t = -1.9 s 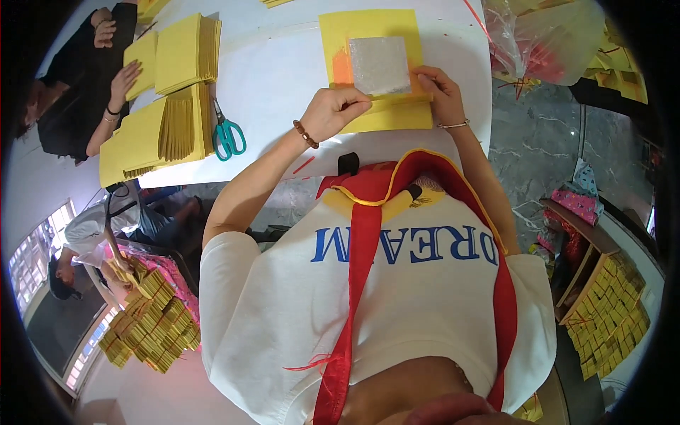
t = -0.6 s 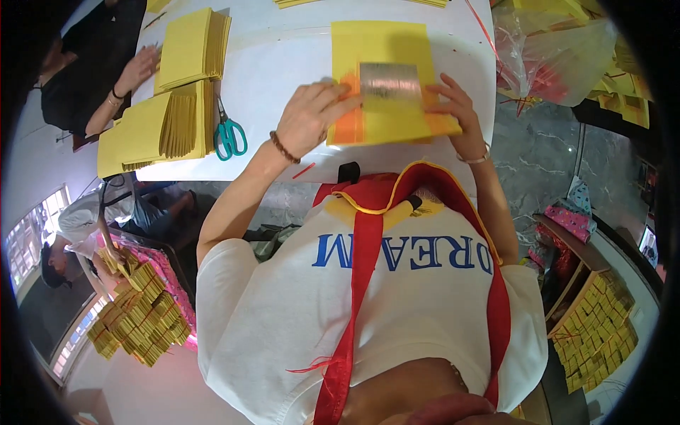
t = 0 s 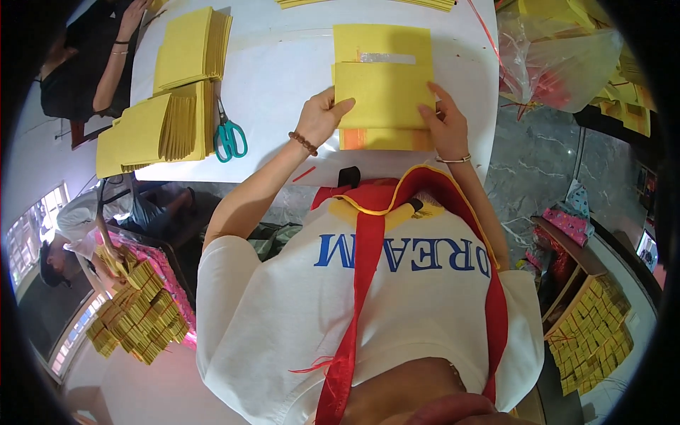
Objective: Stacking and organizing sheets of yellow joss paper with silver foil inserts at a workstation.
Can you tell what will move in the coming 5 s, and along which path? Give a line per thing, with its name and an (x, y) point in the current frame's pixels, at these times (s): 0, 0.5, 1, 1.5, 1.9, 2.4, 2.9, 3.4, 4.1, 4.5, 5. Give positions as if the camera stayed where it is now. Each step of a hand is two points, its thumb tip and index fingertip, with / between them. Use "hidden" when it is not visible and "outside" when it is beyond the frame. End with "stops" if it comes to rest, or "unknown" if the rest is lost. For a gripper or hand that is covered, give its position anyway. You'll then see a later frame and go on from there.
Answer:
bunch of yellow joss paper with silver foil: (384, 97) (381, 94) (384, 95) (384, 90) (381, 80) outside stops
left hand: (351, 101)/(352, 99) (343, 91)/(337, 86) (398, 112)/(395, 83) (383, 120)/(386, 89) (372, 104)/(386, 82) outside (316, 0)/outside (330, 43)/(341, 14) (370, 147)/(377, 127) (368, 127)/(367, 120) (365, 115)/(365, 114)
right hand: (421, 107)/(427, 89) (420, 102)/(427, 84) (419, 104)/(425, 88) (384, 141)/(395, 104) (467, 98)/(461, 84) (439, 118)/(440, 103) (439, 114)/(442, 97) (422, 111)/(425, 91) (435, 101)/(421, 95) (438, 100)/(427, 84) (435, 102)/(421, 93)

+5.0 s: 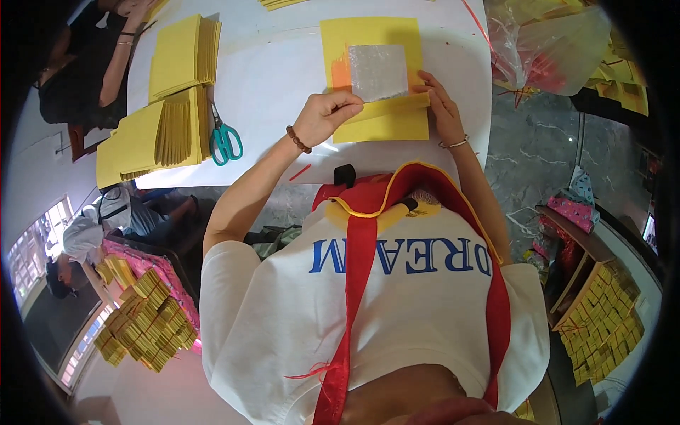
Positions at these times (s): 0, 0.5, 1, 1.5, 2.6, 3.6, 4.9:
bunch of yellow joss paper with silver foil: (376, 70) (376, 69) (378, 75) (381, 76) (374, 83) (373, 85) outside
left hand: (357, 110)/(358, 109) (354, 101)/(354, 103) (341, 133)/(351, 87) (328, 105)/(351, 92) (336, 84)/(329, 85) (386, 104)/(388, 73) outside
right hand: (427, 92)/(414, 85) (427, 92)/(415, 85) (415, 105)/(413, 91) (435, 101)/(426, 88) (407, 88)/(412, 74) (384, 124)/(394, 90) (452, 97)/(448, 88)

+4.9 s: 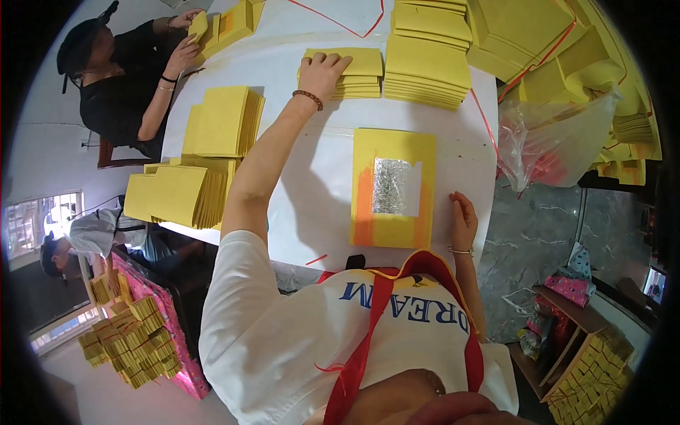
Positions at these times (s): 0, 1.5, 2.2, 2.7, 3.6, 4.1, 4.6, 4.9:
bunch of yellow joss paper with silver foil: (393, 187) (394, 176) (392, 172) (393, 175) (391, 172) (394, 177) (398, 182) (395, 211)
left hand: (334, 78)/(347, 61) (379, 238)/(380, 226) (376, 210)/(374, 211) (380, 243)/(390, 233) (375, 227)/(390, 220) (372, 231)/(394, 216) (350, 203)/(375, 191) (356, 234)/(373, 221)
right hand: (456, 203)/(455, 194) (431, 191)/(429, 184) (436, 192)/(431, 183) (428, 215)/(426, 198) (424, 224)/(425, 195) (421, 211)/(420, 197) (428, 216)/(424, 208) (421, 243)/(418, 235)

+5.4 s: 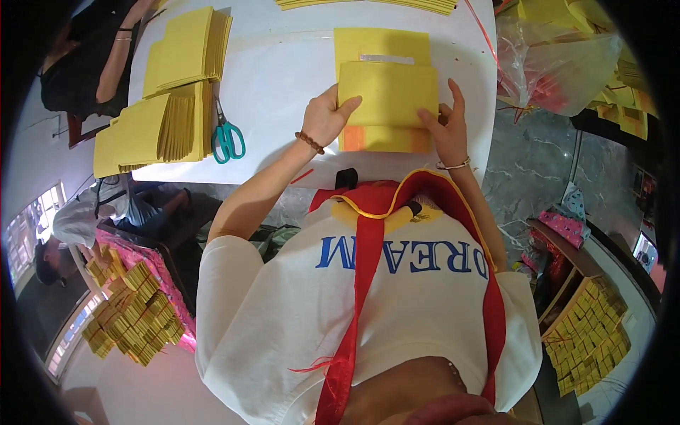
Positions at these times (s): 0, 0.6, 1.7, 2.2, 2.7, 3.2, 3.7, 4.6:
bunch of yellow joss paper with silver foil: (388, 95) (388, 92) (387, 92) outside outside outside hidden hidden
left hand: (358, 99)/(353, 90) (363, 88)/(349, 71) (374, 127)/(389, 101) outside outside outside (353, 102)/(366, 81) (369, 124)/(367, 121)
right hand: (424, 109)/(430, 90) (420, 104)/(428, 86) (419, 123)/(419, 95) (455, 117)/(452, 108) (453, 121)/(450, 114) (453, 124)/(453, 114) (430, 119)/(430, 107) (437, 107)/(429, 102)

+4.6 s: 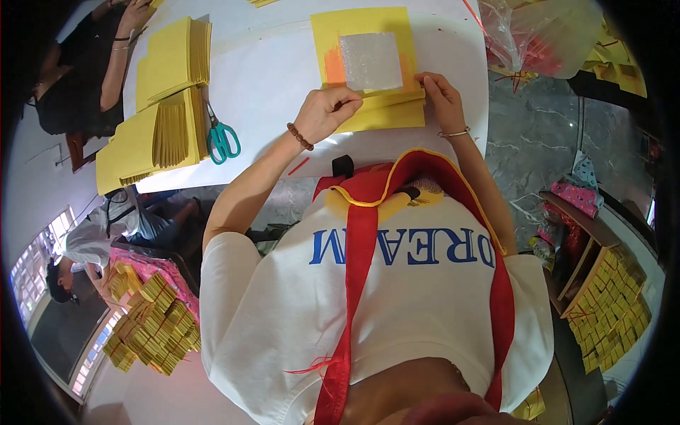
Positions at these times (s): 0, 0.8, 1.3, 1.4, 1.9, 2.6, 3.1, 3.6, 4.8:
bunch of yellow joss paper with silver foil: (369, 62) (370, 63) (375, 99) (377, 93) (370, 79) (370, 76) (370, 80) (369, 78) outside
left hand: (356, 105)/(355, 104) (353, 120)/(359, 90) (330, 128)/(341, 115) (332, 116)/(333, 106) (334, 81)/(327, 86) (359, 75)/(349, 56) (384, 98)/(383, 72) (375, 107)/(383, 83) outside
right hand: (426, 79)/(416, 76) (414, 95)/(413, 86) (423, 119)/(416, 109) (418, 113)/(414, 103) (409, 79)/(420, 63) (408, 75)/(413, 68) (386, 125)/(395, 89) (421, 98)/(415, 78) (430, 93)/(430, 82)

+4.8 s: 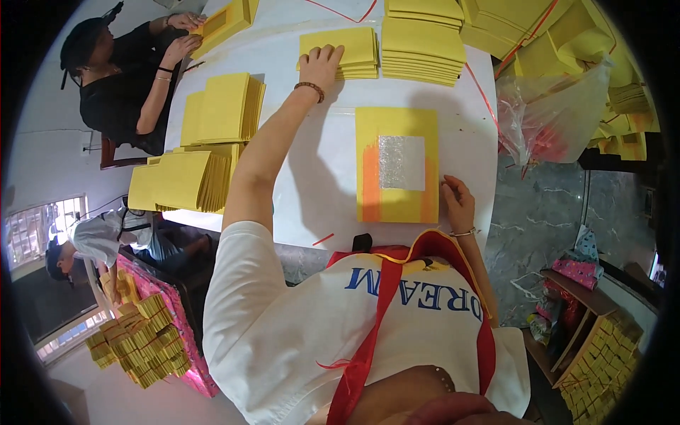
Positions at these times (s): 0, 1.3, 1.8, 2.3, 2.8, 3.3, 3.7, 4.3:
bunch of yellow joss paper with silver foil: (397, 164) (398, 157) (397, 152) (394, 148) (396, 154) (404, 183) (406, 174) (399, 168)
left hand: (331, 66)/(341, 47) (385, 212)/(397, 200) (384, 204)/(395, 193) (383, 196)/(395, 188) (372, 198)/(386, 175) (358, 199)/(378, 186) (373, 191)/(370, 187) (374, 176)/(368, 166)
right hand: (444, 187)/(446, 177) (441, 172)/(437, 152) (460, 173)/(436, 165) (428, 188)/(429, 172) (423, 187)/(421, 177) (431, 205)/(433, 201) (421, 196)/(425, 178) (426, 186)/(429, 172)

